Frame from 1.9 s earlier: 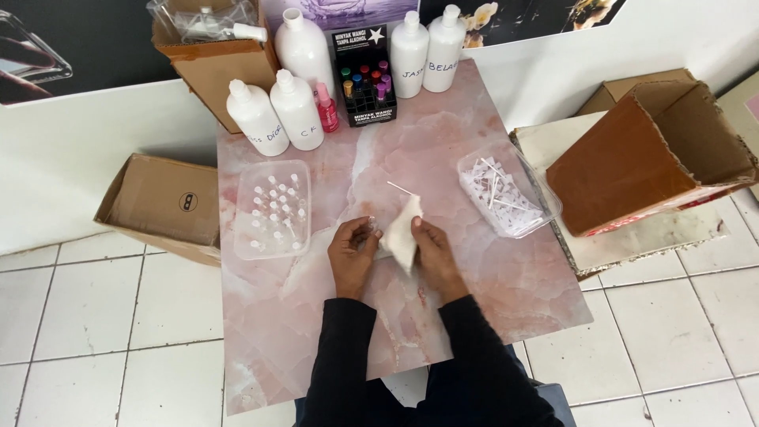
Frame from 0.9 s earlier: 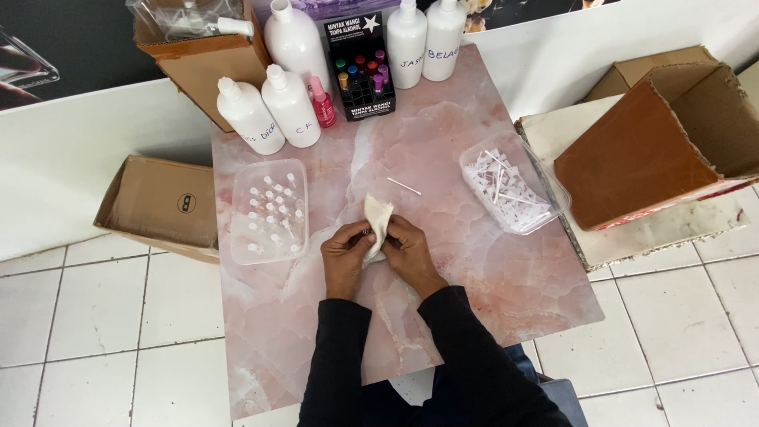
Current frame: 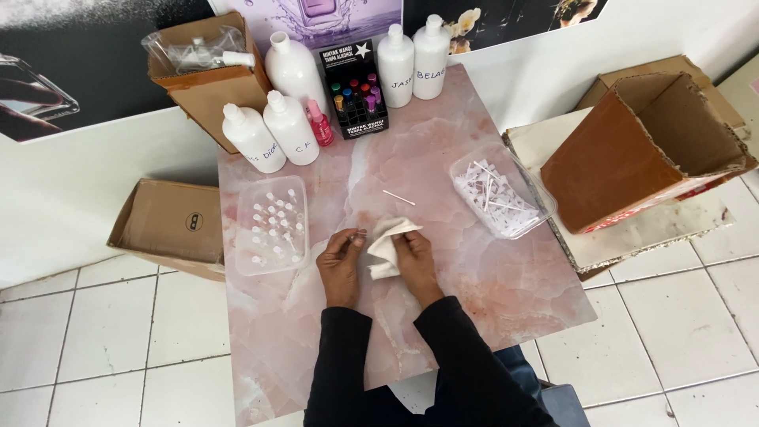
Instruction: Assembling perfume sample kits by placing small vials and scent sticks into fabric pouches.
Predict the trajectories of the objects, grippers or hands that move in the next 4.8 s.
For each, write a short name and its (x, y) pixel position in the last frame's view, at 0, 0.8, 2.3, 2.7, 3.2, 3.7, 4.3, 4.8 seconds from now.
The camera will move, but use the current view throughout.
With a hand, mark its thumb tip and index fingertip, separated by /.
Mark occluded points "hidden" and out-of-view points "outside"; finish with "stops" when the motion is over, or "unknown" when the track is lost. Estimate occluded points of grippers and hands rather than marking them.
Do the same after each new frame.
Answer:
cream fabric pouch: (389, 246) (397, 256) (390, 261) stops
small clear vial: (357, 236) (344, 240) hidden hidden (396, 230) hidden hidden hidden
left hand: (363, 237)/(360, 230) (352, 237)/(343, 228) (387, 252)/(382, 229) (389, 255)/(377, 225) (401, 242)/(400, 231) (493, 204)/(498, 200) (494, 198)/(500, 193) (482, 174)/(474, 162)
right hand: (397, 231)/(388, 236) (401, 261)/(403, 245) (394, 257)/(390, 242) (397, 256)/(394, 240) (451, 245)/(442, 236) (505, 193)/(497, 191) (491, 186)/(491, 188) (478, 181)/(478, 168)

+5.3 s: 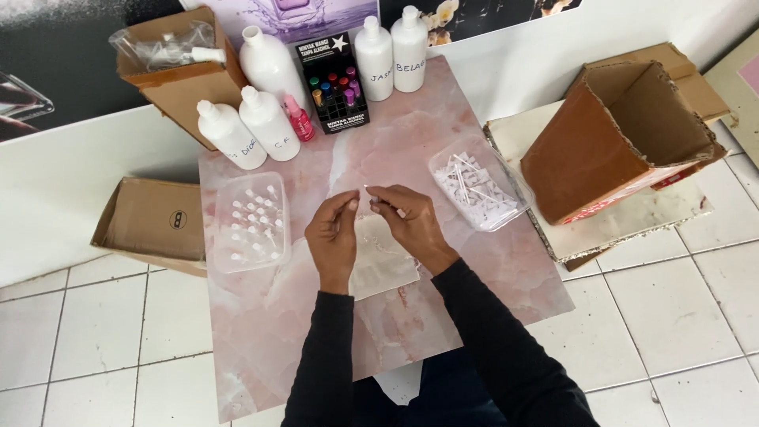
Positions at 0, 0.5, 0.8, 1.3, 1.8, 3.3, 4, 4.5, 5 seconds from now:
small clear vial: (359, 199) (357, 231) (358, 236) hidden hidden hidden hidden hidden hidden
white scent stick cap: (365, 190) (360, 224) hidden hidden hidden hidden hidden hidden hidden
left hand: (353, 202)/(354, 191) (375, 249)/(354, 227) (365, 244)/(361, 231) (361, 238)/(359, 223) (358, 236)/(356, 227) (360, 239)/(351, 216) (361, 233)/(357, 217) (358, 234)/(358, 219) (358, 237)/(352, 214)
right hand: (371, 203)/(365, 189) (362, 225)/(356, 216) (362, 232)/(352, 226) (356, 225)/(348, 221) stops

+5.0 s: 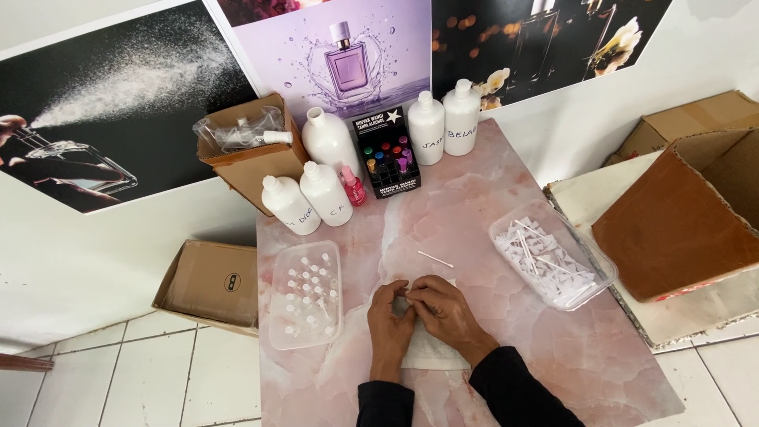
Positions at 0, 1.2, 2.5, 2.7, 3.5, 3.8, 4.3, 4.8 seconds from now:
small clear vial: hidden hidden (411, 294) (412, 294) (414, 295) (415, 295) (402, 289) (387, 281)
left hand: (413, 306)/(407, 282) (416, 302)/(411, 291) (419, 298)/(411, 287) (420, 298)/(414, 289) (419, 295)/(418, 291) (419, 295)/(418, 290) (417, 297)/(414, 294) (383, 317)/(379, 304)
right hand: (410, 299)/(405, 296) (411, 293)/(405, 293) (416, 289)/(409, 284) (415, 292)/(410, 289) (413, 290)/(414, 290) (413, 292)/(414, 292) (413, 293)/(413, 292) (380, 280)/(384, 271)

